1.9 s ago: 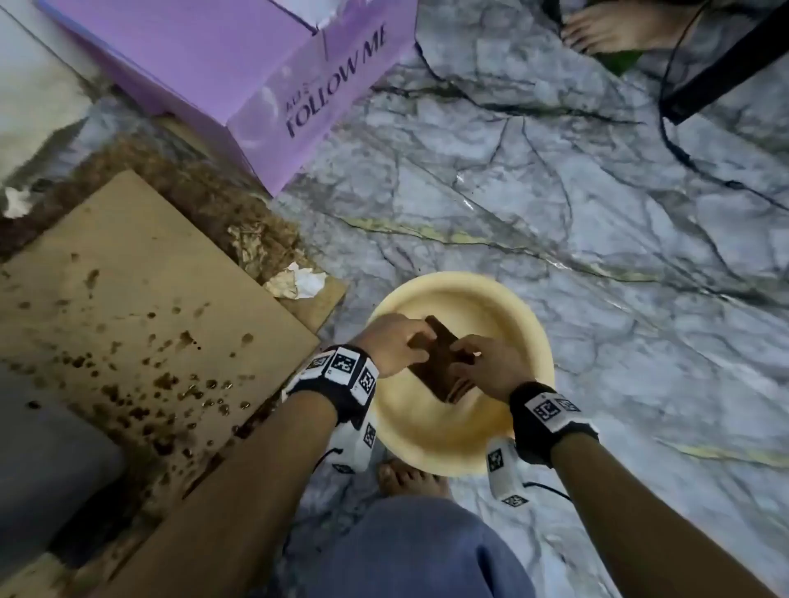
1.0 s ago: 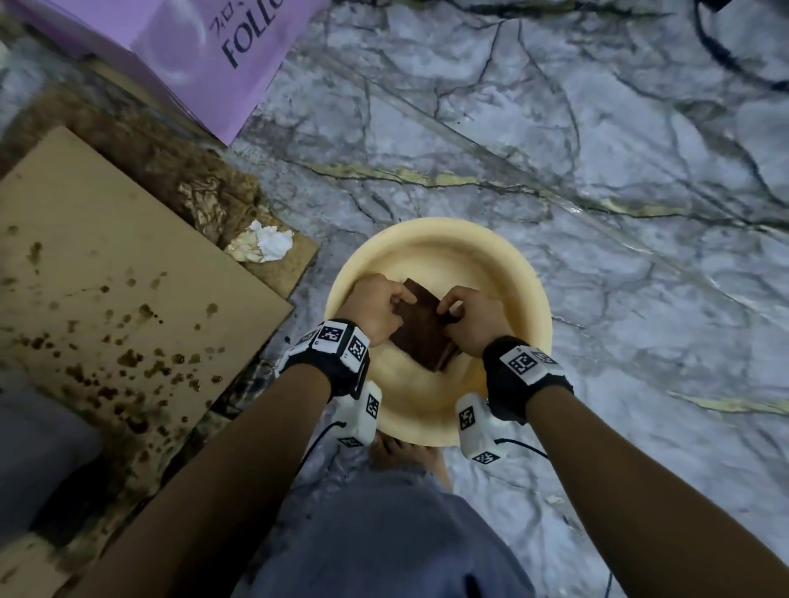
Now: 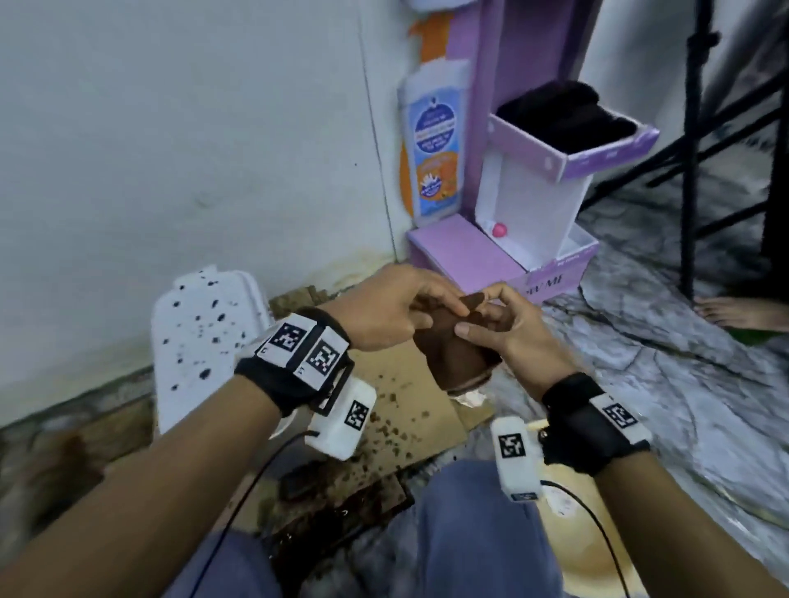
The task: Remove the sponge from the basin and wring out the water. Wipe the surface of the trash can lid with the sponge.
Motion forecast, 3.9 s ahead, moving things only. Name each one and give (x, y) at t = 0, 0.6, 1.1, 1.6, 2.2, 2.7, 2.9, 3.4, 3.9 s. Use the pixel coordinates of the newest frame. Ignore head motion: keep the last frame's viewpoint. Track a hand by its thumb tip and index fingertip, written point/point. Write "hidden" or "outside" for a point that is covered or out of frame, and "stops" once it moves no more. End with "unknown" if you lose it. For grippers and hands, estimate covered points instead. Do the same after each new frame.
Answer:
brown sponge cloth: (457, 346) (209, 407) (220, 401) (239, 390) (240, 391) (229, 385) (225, 372) (232, 394) (226, 363)
grey pedal trash can with white lid: (219, 376) (219, 376) (219, 376) (219, 376) (219, 376) (219, 376) (219, 376) (219, 376) (266, 377)
left hand: (427, 326)/(465, 313) (170, 396)/(179, 392) (181, 386)/(208, 367) (200, 376)/(215, 353) (187, 356)/(196, 337) (171, 388)/(154, 371) (179, 399)/(157, 382) (179, 400)/(171, 380) (194, 430)/(169, 405)
right hand: (456, 329)/(477, 308) (206, 389)/(210, 361) (226, 373)/(219, 359) (234, 355)/(250, 339) (242, 350)/(256, 329) (205, 406)/(207, 362) (201, 391)/(205, 349) (211, 420)/(212, 373) (204, 389)/(204, 345)

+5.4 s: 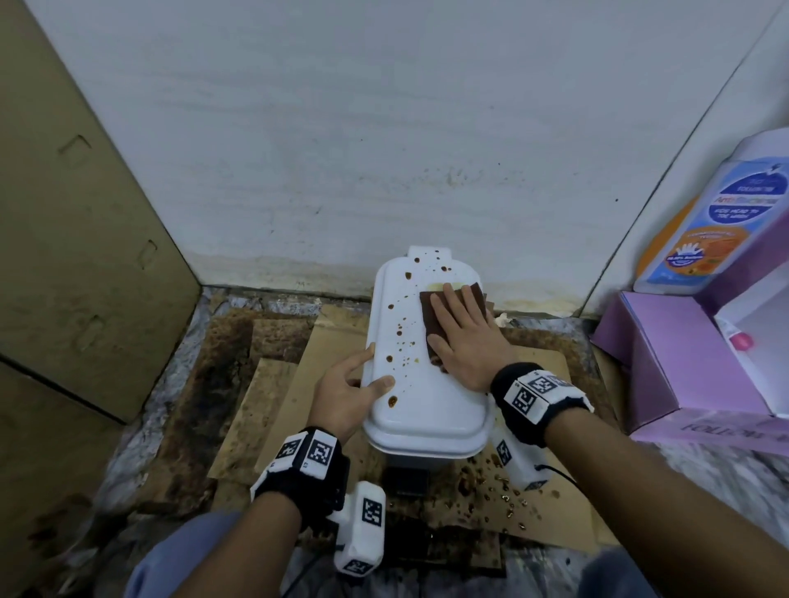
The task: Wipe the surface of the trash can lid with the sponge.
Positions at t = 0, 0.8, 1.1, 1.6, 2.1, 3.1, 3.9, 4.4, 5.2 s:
brown sponge cloth: (452, 319) (454, 301) (453, 301) (454, 282) (451, 271) (452, 282) (451, 285) (439, 263) (417, 265)
left hand: (391, 376)/(378, 344) (396, 359)/(381, 333) (391, 319)/(384, 296) (389, 322)/(382, 300) stops
right hand: (431, 334)/(436, 294) (435, 315)/(438, 277) (433, 315)/(437, 277) (435, 296)/(439, 261) (434, 279)/(438, 246) (435, 296)/(437, 261) (438, 306)/(435, 267) (429, 271)/(423, 246) (410, 282)/(397, 249)

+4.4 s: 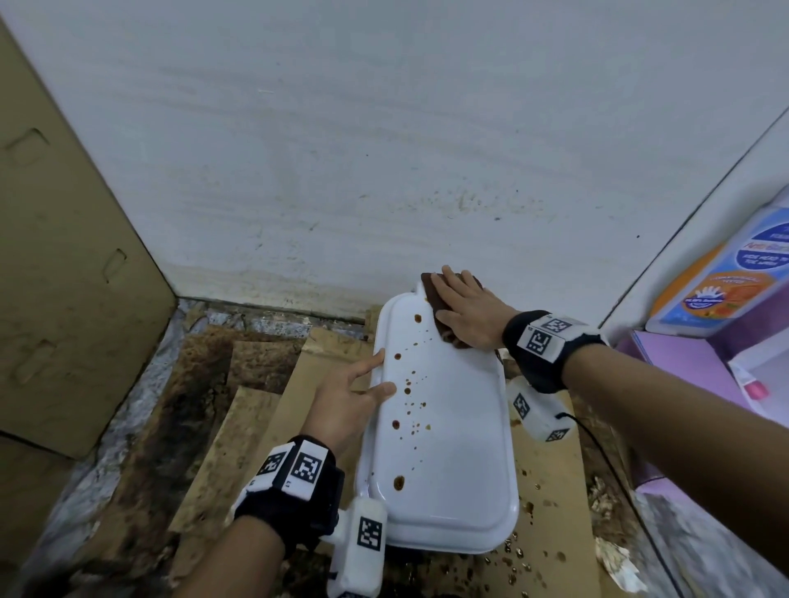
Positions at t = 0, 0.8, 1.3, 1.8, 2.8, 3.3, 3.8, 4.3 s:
brown sponge cloth: (451, 305) (428, 307) (422, 309) (422, 378) (426, 370) (416, 403) (407, 465) (411, 473)
left hand: (393, 382)/(385, 349) (392, 382)/(384, 348) (392, 383)/(384, 349) (396, 386)/(388, 352) (376, 436)/(373, 389) (372, 453)/(367, 401) (367, 461)/(367, 414) (367, 462)/(367, 415)
right hand: (440, 314)/(433, 282) (418, 328)/(405, 287) (415, 326)/(397, 287) (408, 406)/(395, 354) (416, 395)/(401, 340) (396, 427)/(390, 371) (381, 510)/(382, 428) (381, 518)/(382, 432)

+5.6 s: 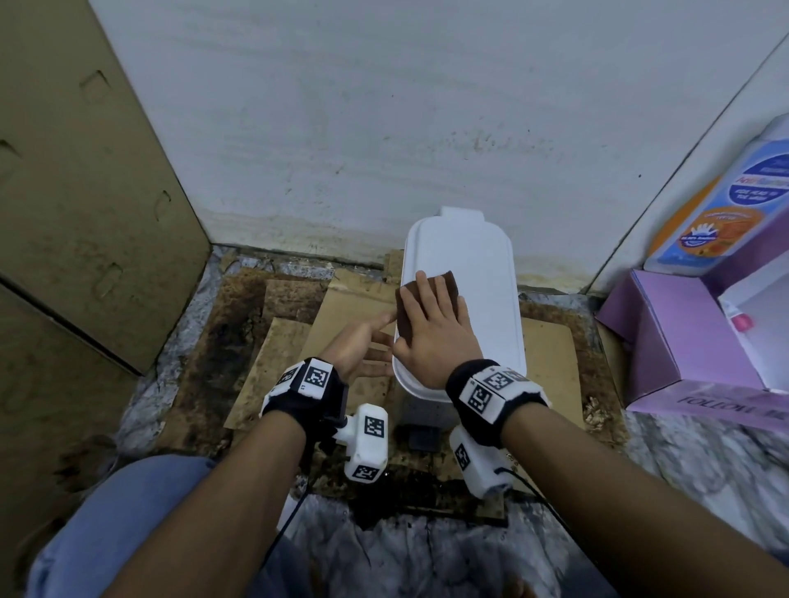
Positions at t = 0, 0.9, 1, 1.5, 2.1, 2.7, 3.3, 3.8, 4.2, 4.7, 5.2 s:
brown sponge cloth: (428, 308) (430, 281) (429, 269) (425, 318) (427, 310) (421, 319) (425, 305) (429, 328) (419, 307) (473, 353) (504, 357)
left hand: (389, 311)/(410, 315) (381, 311)/(406, 317) (380, 310)/(407, 316) (379, 307)/(405, 316) (375, 303)/(404, 322) (375, 308)/(406, 322) (373, 308)/(404, 322) (380, 302)/(411, 322) (373, 307)/(404, 323) (377, 308)/(408, 321) (411, 308)/(419, 318)
right hand: (395, 334)/(405, 284) (410, 305)/(407, 267) (411, 290)/(408, 254) (406, 345)/(399, 303) (402, 330)/(407, 285) (401, 338)/(411, 292) (402, 322)/(413, 278) (408, 357)/(416, 307) (398, 330)/(407, 284) (472, 386)/(465, 337) (505, 383)/(496, 338)

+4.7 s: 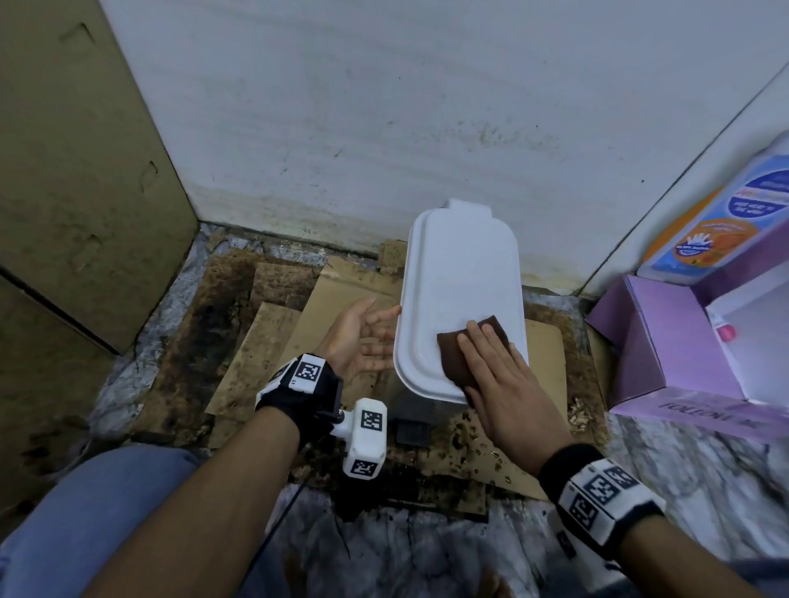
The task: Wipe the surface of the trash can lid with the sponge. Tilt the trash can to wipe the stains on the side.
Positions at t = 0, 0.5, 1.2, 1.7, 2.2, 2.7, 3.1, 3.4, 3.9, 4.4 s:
brown sponge cloth: (471, 353) (501, 358) (525, 348) (460, 338) (443, 252) (429, 284) (433, 261) (435, 266) (437, 285) (438, 245)
grey pedal trash can with white lid: (457, 317) (466, 316) (450, 315) (420, 306) (409, 302) stops
left hand: (374, 300)/(406, 315) (410, 303)/(417, 313) (427, 325)/(391, 290) (419, 304)/(375, 283) (423, 312)/(359, 261) (407, 315)/(349, 264) (406, 315)/(348, 263) (414, 315)/(352, 265) (409, 312)/(348, 265) (404, 313)/(346, 265)
right hand: (467, 386)/(463, 335) (501, 385)/(495, 339) (519, 362)/(524, 327) (459, 357)/(467, 316) (447, 258)/(451, 231) (430, 293)/(434, 255) (440, 275)/(437, 241) (438, 282)/(439, 247) (433, 306)/(430, 269) (436, 262)/(435, 230)

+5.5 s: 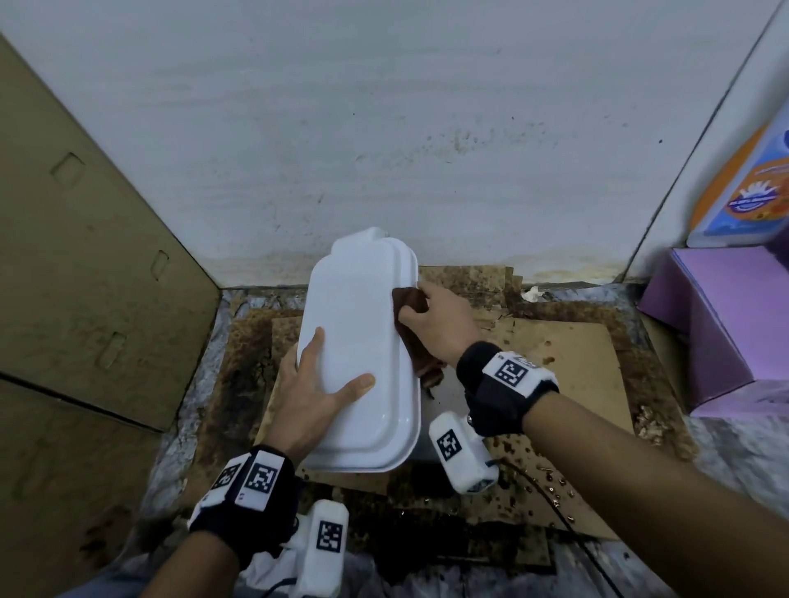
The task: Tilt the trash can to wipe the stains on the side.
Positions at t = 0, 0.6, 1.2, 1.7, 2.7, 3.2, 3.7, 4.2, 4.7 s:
brown sponge cloth: (414, 327) (413, 298) (397, 396) (386, 386) (372, 385) (372, 368) (374, 352) (406, 397) (388, 399)
left hand: (370, 378)/(319, 326) (376, 373)/(324, 322) (358, 370)/(317, 324) (352, 359)/(309, 318) (333, 353)/(298, 327) (332, 352)/(298, 327) (334, 352)/(300, 327) (323, 349)/(294, 317) (322, 350)/(296, 318)
right hand: (404, 310)/(409, 312) (417, 299)/(418, 264) (403, 410)/(400, 373) (385, 398)/(385, 372) (373, 410)/(373, 376) (361, 391)/(365, 352) (365, 373)/(370, 336) (397, 412)/(409, 380) (380, 418)/(390, 383)

